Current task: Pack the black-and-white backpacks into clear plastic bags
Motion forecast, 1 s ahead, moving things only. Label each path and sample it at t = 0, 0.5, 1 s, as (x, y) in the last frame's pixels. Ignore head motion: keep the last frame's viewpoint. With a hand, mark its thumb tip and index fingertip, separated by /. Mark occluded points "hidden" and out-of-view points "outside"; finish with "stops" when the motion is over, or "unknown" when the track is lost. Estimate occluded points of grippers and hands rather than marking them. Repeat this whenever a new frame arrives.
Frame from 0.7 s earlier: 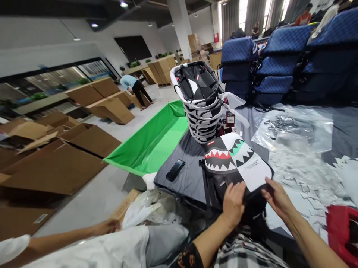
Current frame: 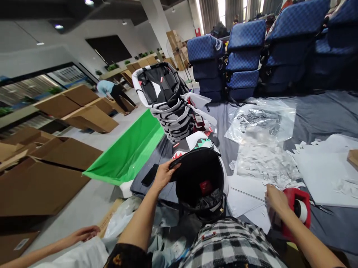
black-and-white shark-mouth backpack: (200, 177) (194, 173) (190, 175)
small white desiccant packet: hidden (269, 186) (208, 210)
left hand: (180, 165)/(180, 163) (184, 166)/(185, 165) (182, 154)/(183, 153)
right hand: (268, 191)/(264, 188) (274, 192)/(270, 190) (219, 211)/(211, 210)

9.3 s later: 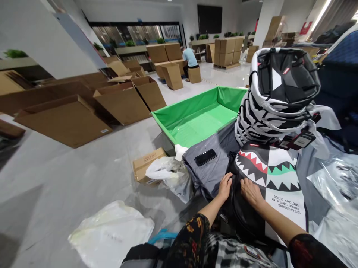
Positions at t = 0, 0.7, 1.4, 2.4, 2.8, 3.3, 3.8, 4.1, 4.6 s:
black-and-white shark-mouth backpack: (267, 194) (269, 201) (266, 200) (264, 199) (263, 198) (271, 203) (348, 267) (330, 253) (317, 247)
left hand: (230, 179)/(233, 175) (235, 181)/(235, 176) (244, 247)/(241, 246) (255, 245)/(252, 242) (249, 244)/(249, 243) (301, 267)/outside unknown
right hand: (244, 185)/(242, 186) (243, 226)/(241, 235) (236, 170)/(235, 174) outside/(299, 267) (308, 209)/(304, 202) (298, 259)/(289, 247) outside outside outside

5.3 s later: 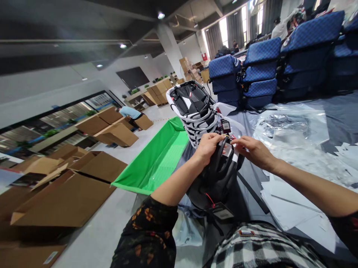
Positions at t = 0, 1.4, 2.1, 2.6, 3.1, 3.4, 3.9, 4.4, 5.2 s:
black-and-white shark-mouth backpack: (215, 177) (217, 176) (223, 178) (221, 156) (227, 162) (225, 173) (221, 185) (223, 168) (217, 160)
left hand: (224, 136)/(223, 142) (232, 142)/(216, 153) (237, 130)/(227, 142) (226, 121)/(223, 127) (239, 128)/(226, 140) (242, 130)/(234, 143) (223, 153)/(212, 161) (213, 144)/(205, 143) (211, 136)/(205, 137)
right hand: (235, 147)/(229, 144) (228, 148)/(237, 152) (244, 143)/(236, 136) (230, 155)/(236, 156) (246, 167)/(252, 175) (226, 183)/(239, 184) (226, 157)/(220, 151) (228, 132)/(227, 132) (279, 200)/(283, 204)

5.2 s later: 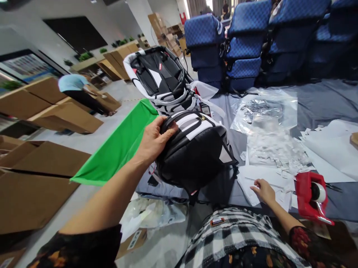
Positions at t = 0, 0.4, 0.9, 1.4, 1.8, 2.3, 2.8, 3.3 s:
translucent white wrapping sheet: (266, 188) (265, 187) (265, 193) (244, 194) (199, 186) (185, 129) (187, 131) (188, 131)
left hand: (180, 127)/(175, 127) (237, 190)/(239, 186) (242, 177)/(242, 179) (243, 217)/(221, 166) (181, 188)/(185, 178) (137, 119)/(152, 128) (153, 126)/(150, 121) (173, 118)/(171, 119)
right hand: (252, 184)/(255, 186) (256, 179)/(258, 183) (250, 199)/(249, 198) (241, 174)/(243, 177) unknown

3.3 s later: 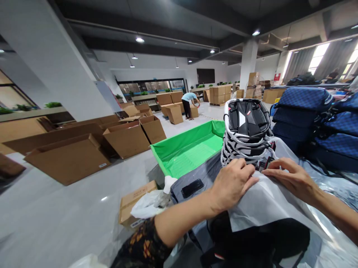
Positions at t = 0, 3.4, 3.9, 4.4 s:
black-and-white shark-mouth backpack: (263, 234) (274, 267) (275, 264) outside
translucent white wrapping sheet: (268, 203) outside outside (278, 267)
left hand: (259, 179)/(255, 177) outside/(259, 248) outside/(256, 265) (246, 241)/(247, 242)

